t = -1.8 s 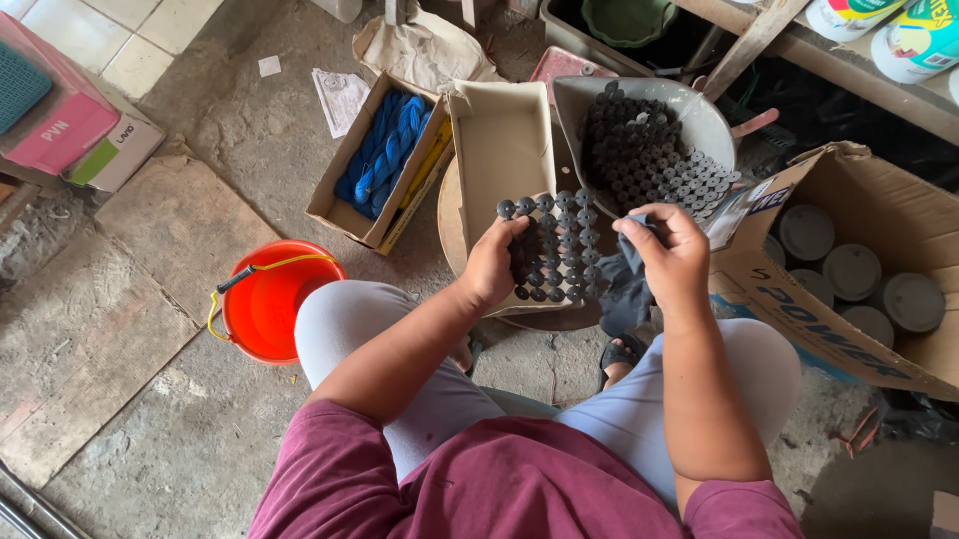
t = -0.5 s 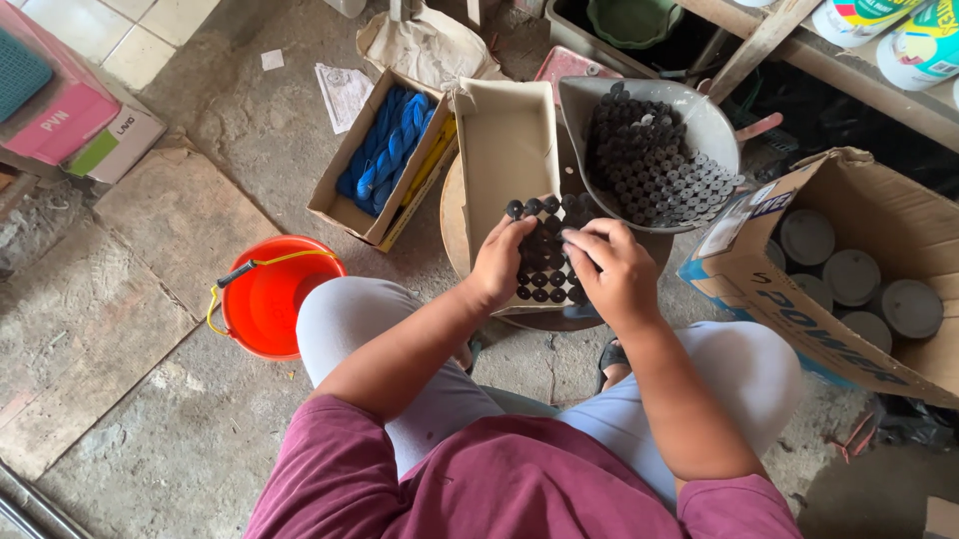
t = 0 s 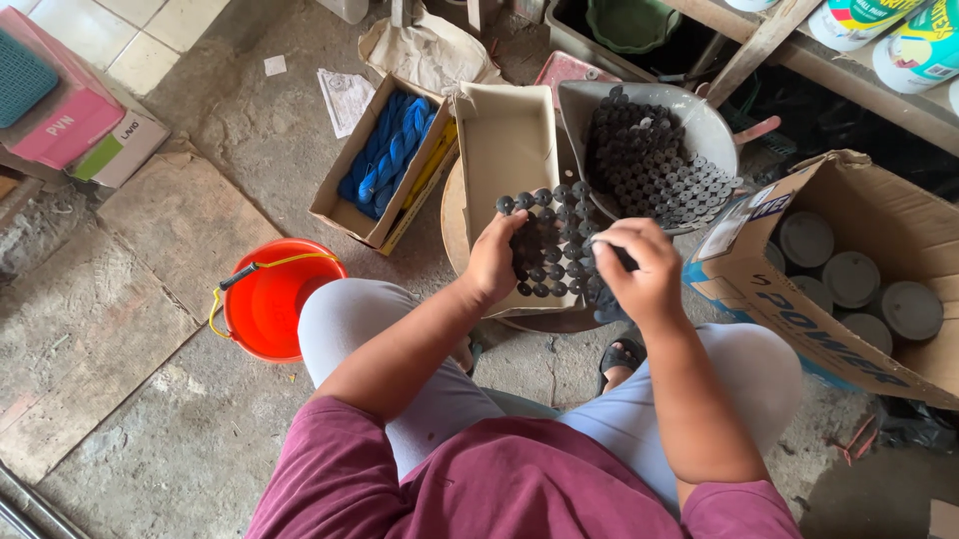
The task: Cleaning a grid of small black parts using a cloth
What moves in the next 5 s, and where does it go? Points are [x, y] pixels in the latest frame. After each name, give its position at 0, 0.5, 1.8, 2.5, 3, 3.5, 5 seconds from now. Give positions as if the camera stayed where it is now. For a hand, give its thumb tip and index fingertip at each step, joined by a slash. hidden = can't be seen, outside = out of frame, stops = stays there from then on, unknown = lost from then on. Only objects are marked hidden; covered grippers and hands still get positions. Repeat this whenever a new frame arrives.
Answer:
grid of small black round parts: [550, 243] [547, 243] [554, 236] [564, 240] [567, 237] [564, 234] [564, 228]
dark blue-grey cloth: [607, 287] [577, 296] [574, 292] [586, 276] [594, 292] [644, 280] [627, 284]
left hand: [529, 210]/[540, 200] [523, 209]/[531, 200] [536, 212]/[549, 220] [541, 214]/[562, 224] [532, 208]/[553, 219] [518, 211]/[541, 218] [549, 226]/[557, 213]
right hand: [599, 241]/[596, 240] [567, 242]/[567, 226] [562, 252]/[555, 245] [563, 247]/[562, 240] [572, 253]/[570, 254] [679, 222]/[680, 212] [627, 227]/[623, 214]

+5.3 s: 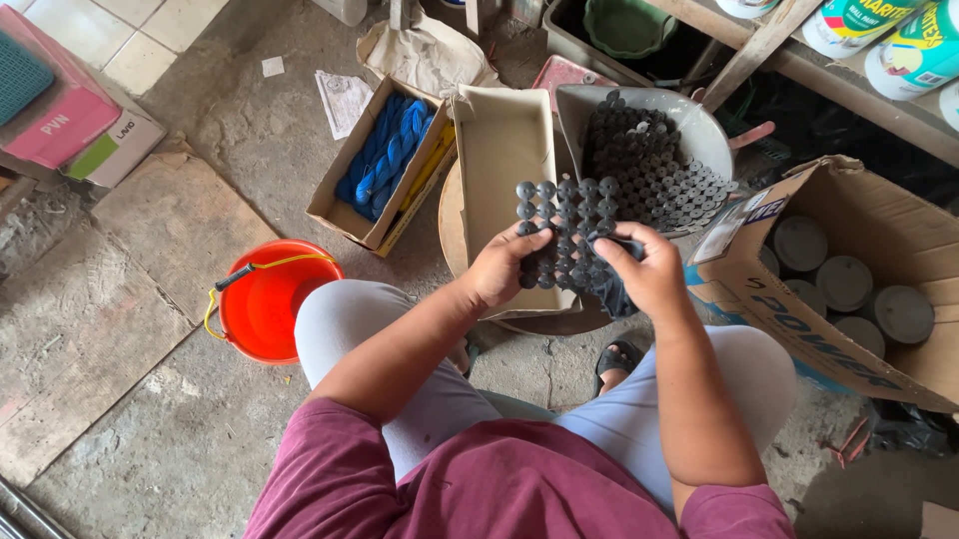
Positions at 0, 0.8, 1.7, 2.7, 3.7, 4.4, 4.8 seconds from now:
grid of small black round parts: [566, 232] [558, 226] [557, 226] [548, 216] [551, 217] [555, 222] [546, 214]
left hand: [552, 229]/[559, 222] [542, 219]/[552, 207] [541, 219]/[553, 205] [532, 208]/[540, 199] [536, 210]/[544, 192] [541, 216]/[551, 200] [526, 208]/[536, 195]
right hand: [597, 240]/[606, 231] [634, 231]/[631, 228] [632, 227]/[636, 224] [645, 228]/[653, 225] [603, 232]/[595, 236] [588, 238]/[600, 238] [637, 227]/[632, 224]

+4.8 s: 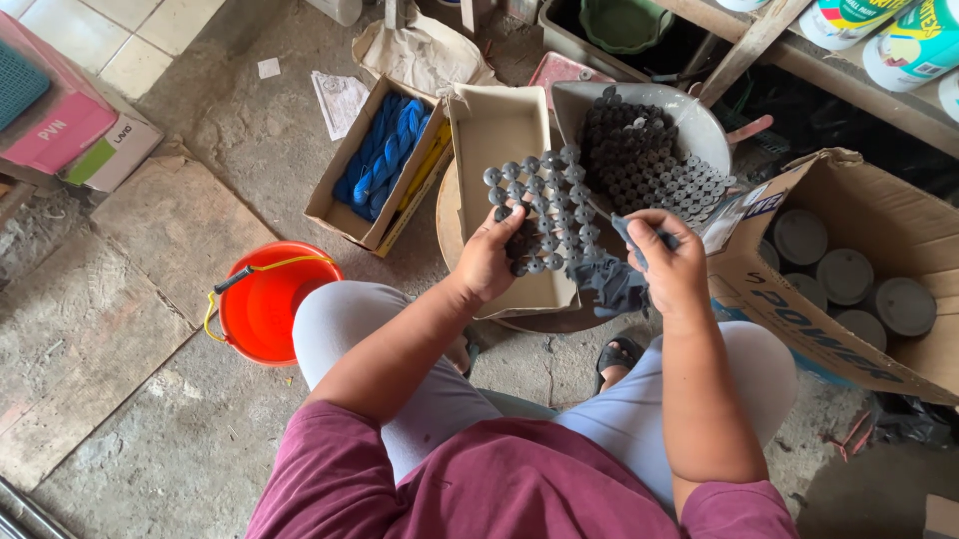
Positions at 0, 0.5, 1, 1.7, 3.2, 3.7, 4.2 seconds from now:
dark blue-grey cloth: [616, 277] [591, 288] [620, 282] [582, 285] [572, 292] [583, 273] [587, 267]
left hand: [523, 206]/[532, 192] [521, 204]/[529, 189] [515, 201]/[523, 183] [509, 197]/[514, 186] [511, 192]/[513, 191] [516, 195]/[518, 196] [519, 202]/[519, 200]
right hand: [634, 222]/[629, 219] [580, 243]/[584, 250] [632, 223]/[631, 221] [568, 242]/[565, 233] [565, 251]/[561, 244] [576, 242]/[574, 232] [572, 246]/[585, 259]

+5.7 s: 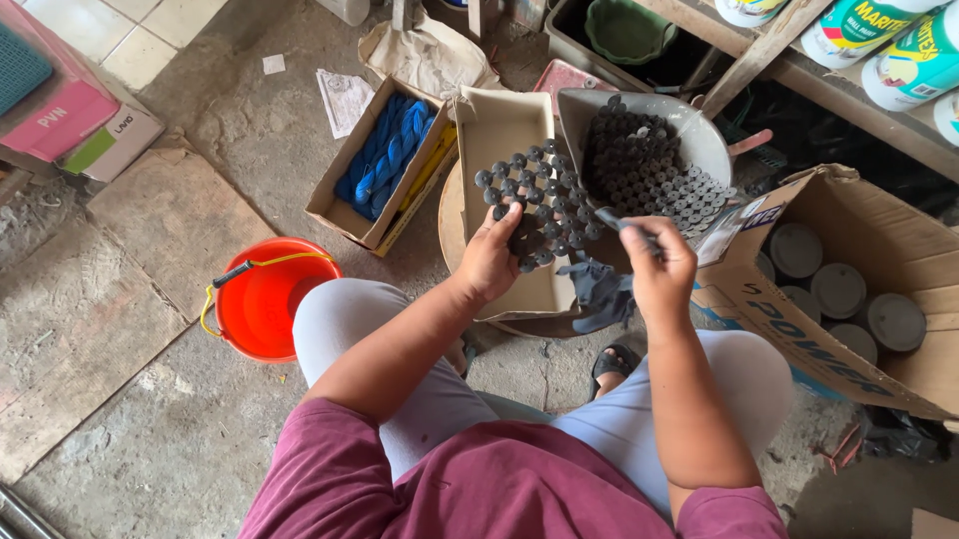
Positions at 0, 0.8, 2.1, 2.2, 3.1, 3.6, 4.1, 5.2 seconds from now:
grid of small black round parts: [538, 205] [537, 209] [573, 226] [585, 228] [602, 183] [620, 227] [609, 215] [576, 119]
dark blue-grey cloth: [604, 284] [565, 254] [614, 283] [599, 289] [589, 302] [620, 363] [620, 358] [595, 215]
left hand: [517, 207]/[520, 203] [524, 200]/[523, 203] [511, 196]/[559, 189] [514, 188]/[571, 178] [567, 178]/[597, 166] [585, 256]/[594, 242] [590, 259]/[585, 230] [583, 169]/[573, 149]
right hand: [626, 230]/[626, 227] [571, 255]/[552, 249] [636, 229]/[643, 226] [625, 229]/[636, 228] [583, 258]/[576, 245] [649, 299]/[655, 301] [681, 273]/[681, 261] [595, 176]/[632, 165]

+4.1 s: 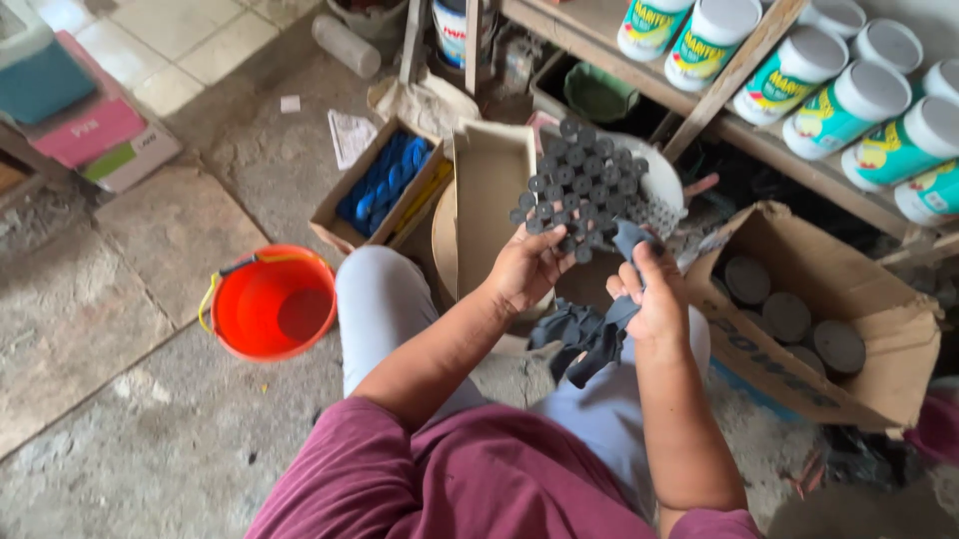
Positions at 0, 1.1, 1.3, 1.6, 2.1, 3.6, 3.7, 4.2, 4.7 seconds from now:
grid of small black round parts: [581, 190] [555, 126] [554, 128] [548, 127] [555, 131] stops
dark blue-grey cloth: [592, 322] [571, 207] [566, 209] [567, 204] [580, 205] [579, 195] [577, 195] [574, 208] [594, 201]
left hand: [566, 227]/[562, 205] [561, 165]/[552, 150] [555, 168]/[546, 155] [551, 167]/[541, 154] [557, 169]/[546, 146] [548, 162]/[545, 155] [552, 160]/[549, 153] stops
right hand: [641, 246]/[640, 234] [570, 175]/[601, 168] [570, 167]/[582, 171] [576, 162]/[575, 170] [594, 167]/[604, 169] [576, 164]/[587, 165] [576, 161]/[587, 159] [580, 165]/[588, 182] [635, 152]/[625, 157]

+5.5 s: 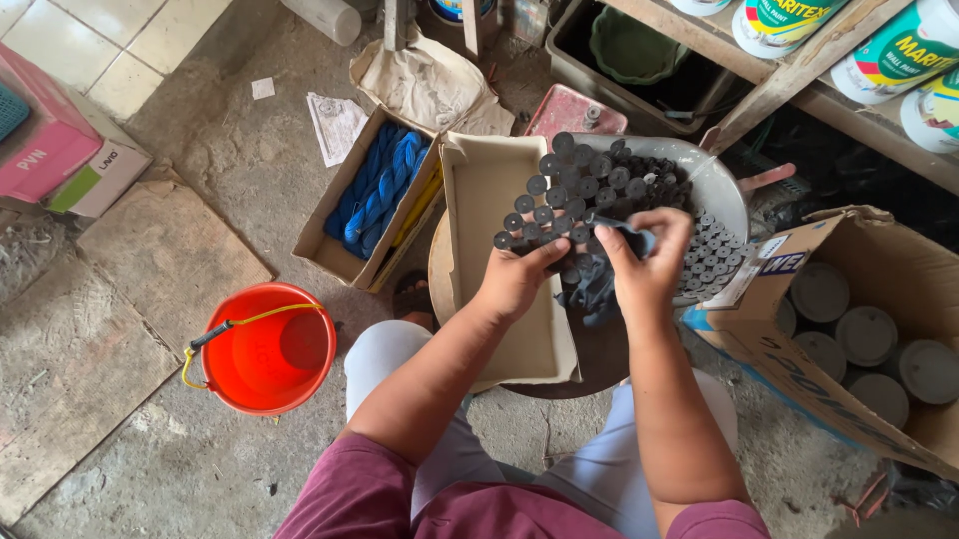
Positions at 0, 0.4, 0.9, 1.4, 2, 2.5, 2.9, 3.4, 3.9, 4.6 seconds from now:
left hand: [572, 239]/[564, 212] [574, 240]/[566, 216] [563, 232]/[555, 220] [571, 236]/[563, 226] [557, 239]/[550, 220] [551, 233]/[546, 220] [557, 235]/[553, 224] [560, 243]/[556, 231] stops
right hand: [600, 225]/[641, 223] [612, 225]/[607, 240] [654, 215]/[651, 220] [618, 237]/[623, 240] [596, 225]/[606, 223] [626, 219]/[611, 213] [636, 228]/[646, 224] [624, 221]/[632, 223] [643, 223]/[630, 223] [626, 217]/[627, 222]

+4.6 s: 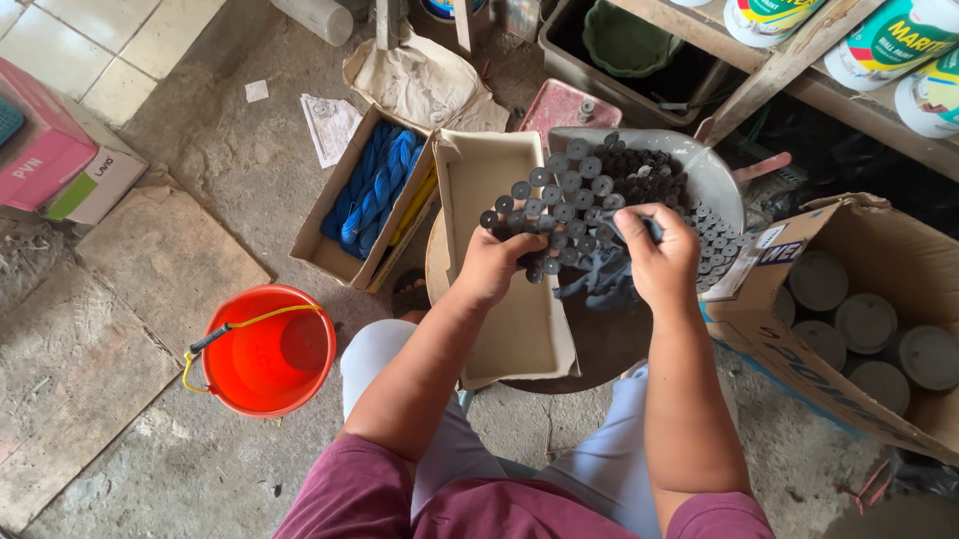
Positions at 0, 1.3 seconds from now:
dark blue-grey cloth: [605, 266] [585, 275]
left hand: [553, 235]/[547, 227] [561, 231]/[557, 203]
right hand: [621, 210]/[622, 215] [582, 224]/[605, 221]

